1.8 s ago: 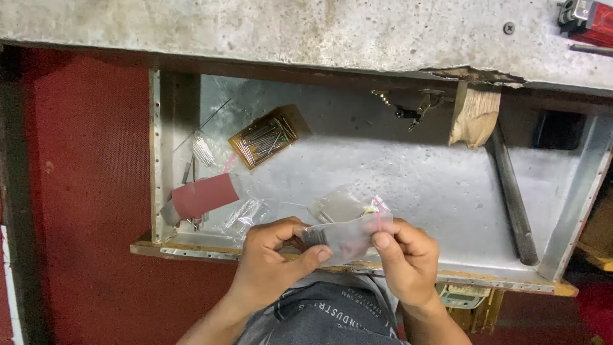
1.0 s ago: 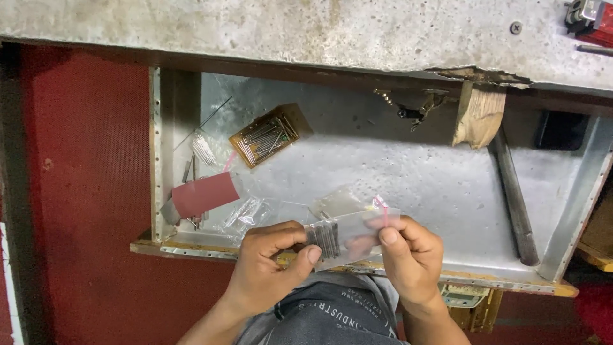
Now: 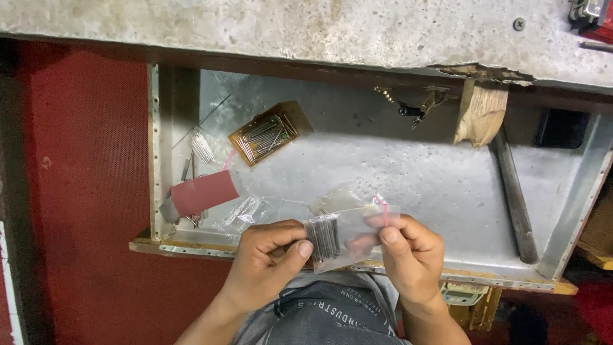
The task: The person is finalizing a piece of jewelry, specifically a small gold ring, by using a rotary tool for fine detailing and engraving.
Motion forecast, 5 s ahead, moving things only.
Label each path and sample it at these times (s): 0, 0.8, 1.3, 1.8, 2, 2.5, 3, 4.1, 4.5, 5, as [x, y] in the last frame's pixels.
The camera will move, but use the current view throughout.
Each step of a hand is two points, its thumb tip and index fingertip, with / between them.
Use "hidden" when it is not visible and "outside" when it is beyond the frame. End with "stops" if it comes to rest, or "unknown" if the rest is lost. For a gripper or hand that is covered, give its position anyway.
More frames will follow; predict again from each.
small zip bag with a few dark burs: [351, 236] [349, 209] [326, 161] [334, 159] stops
small zip bag full of silver burs: [211, 149] [211, 149] [211, 149] [215, 139] [215, 149] [212, 158] [188, 167] [340, 230] [347, 232] [347, 234]
left hand: [310, 242]/[305, 264] [261, 188]/[253, 165] [236, 172]/[215, 154] [211, 154]/[202, 128] [208, 159]/[201, 146] [200, 157]/[201, 151] [188, 166]/[180, 166] [329, 251]/[329, 219] [342, 258]/[339, 253] [334, 249]/[340, 252]
right hand: [386, 232]/[368, 220] [363, 225]/[356, 213] [346, 188]/[344, 165] [354, 201]/[356, 183] [354, 204]/[354, 189] [352, 206]/[354, 191] [350, 211]/[348, 198] [365, 236]/[374, 205] [352, 251]/[370, 199] [359, 243]/[373, 202]

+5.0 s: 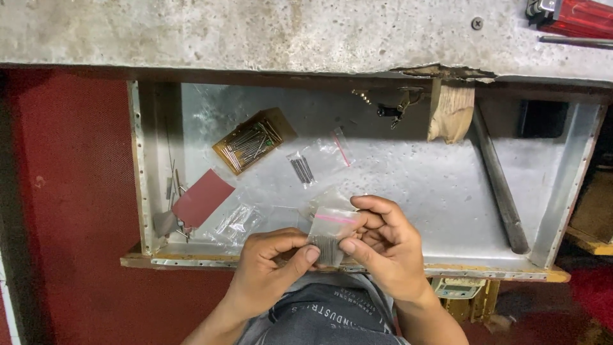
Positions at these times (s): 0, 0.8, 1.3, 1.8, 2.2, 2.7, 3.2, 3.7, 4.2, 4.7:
left hand: [317, 250]/[324, 254] [311, 249]/[321, 248] [315, 252]/[318, 251] [313, 251]/[324, 249] [313, 250]/[325, 250] [325, 258]/[326, 245] [327, 256]/[326, 245] [324, 256]/[324, 238] [313, 248]/[319, 237] [331, 253]/[324, 234]
right hand: [344, 243]/[355, 202] [348, 237]/[354, 201] [348, 238]/[356, 201] [352, 235]/[357, 199] [350, 235]/[356, 199] [352, 238]/[357, 204] [348, 239]/[354, 205] [350, 235]/[356, 202] stops

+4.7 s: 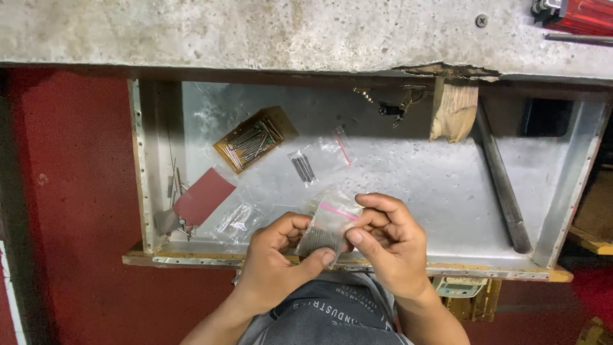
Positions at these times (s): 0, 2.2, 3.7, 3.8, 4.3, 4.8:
small zip bag full of silver burs: [329, 228] [290, 228] hidden hidden hidden hidden
amber plastic box of burs: [252, 140] [252, 140] [334, 226] [337, 230] [338, 234] [344, 241]
left hand: [332, 253]/[325, 233] [375, 284]/[382, 226] [329, 257]/[274, 199] [332, 261]/[277, 201] [333, 267]/[282, 207] [337, 271]/[296, 220]
right hand: [353, 235]/[359, 200] [411, 264]/[399, 173] [376, 250]/[374, 227] [375, 256]/[371, 234] [385, 259]/[371, 235] [369, 268]/[353, 226]

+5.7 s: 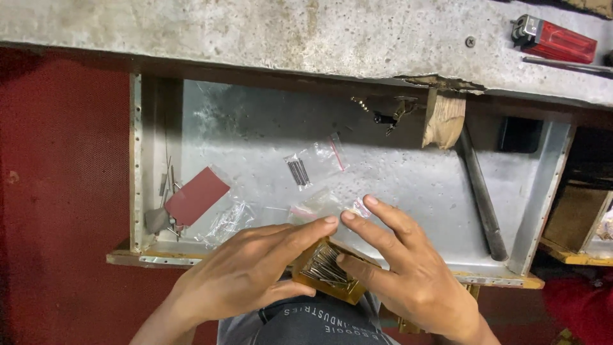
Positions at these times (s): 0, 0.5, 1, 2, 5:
amber plastic box of burs: [333, 270] [326, 272] [325, 272] [314, 233] [244, 132]
single thin steel bur: hidden hidden hidden [395, 253] [367, 261]
left hand: [312, 297]/[330, 220] [310, 297]/[331, 218] [311, 296]/[335, 220] [289, 254]/[292, 183] unknown
right hand: [347, 267]/[342, 258] [344, 274]/[334, 259] [346, 270]/[328, 247] [396, 258]/[412, 257] [374, 256]/[374, 253]

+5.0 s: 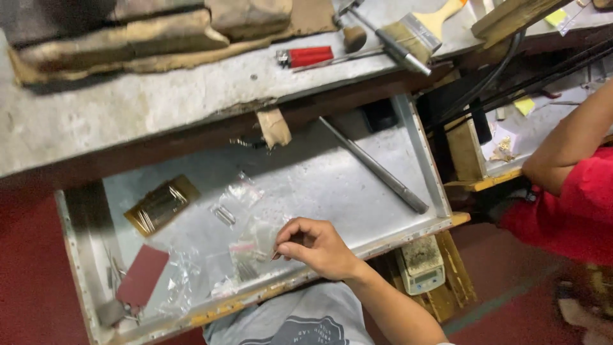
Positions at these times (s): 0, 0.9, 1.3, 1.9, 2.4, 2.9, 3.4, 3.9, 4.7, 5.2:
single thin steel bur: [275, 255] hidden hidden hidden [269, 241] [254, 233] [278, 229] [241, 240] hidden hidden
silver rotary handpiece with black flexible shaft: hidden hidden hidden hidden [491, 270] [331, 208] [329, 219] [294, 227] [176, 253] [157, 280]
shallow wooden tool drawer: [239, 132] [239, 132] [239, 132] [239, 132] [239, 132] [239, 132] [239, 132] [239, 132] [248, 139] [241, 164]
right hand: [278, 248]/[279, 246] [505, 98]/[503, 107] [452, 175]/[445, 184] [436, 205]/[433, 208] [514, 245]/[497, 246] [371, 195]/[355, 188] [364, 202]/[347, 196] [336, 216]/[321, 210] [280, 169]/[288, 163] [263, 205]/[282, 199]

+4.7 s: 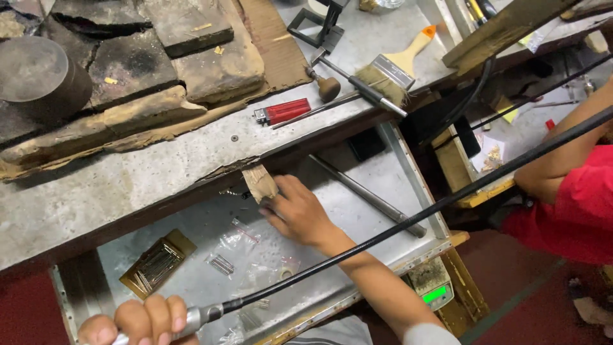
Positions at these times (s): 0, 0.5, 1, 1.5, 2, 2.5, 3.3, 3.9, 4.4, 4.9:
single thin steel bur: hidden hidden hidden hidden outside outside [81, 252] hidden hidden hidden
silver rotary handpiece with black flexible shaft: [158, 329] [149, 343] outside outside outside [170, 341] [142, 252] [175, 294] [167, 295] [247, 300]
shallow wooden tool drawer: [230, 187] [224, 214] [242, 239] [242, 239] [242, 239] [242, 239] [229, 188] [223, 185] stops
chuck key with dark handle: hidden hidden hidden hidden hidden [391, 223] [358, 156] hidden hidden [282, 302]
right hand: [264, 213]/[272, 205] [251, 252]/[269, 244] [349, 192]/[350, 194] [380, 142]/[377, 131] [372, 148]/[369, 143] [390, 217]/[392, 215] [354, 157]/[359, 151] [360, 157]/[365, 151] [434, 164]/[434, 175] [307, 301]/[302, 284]

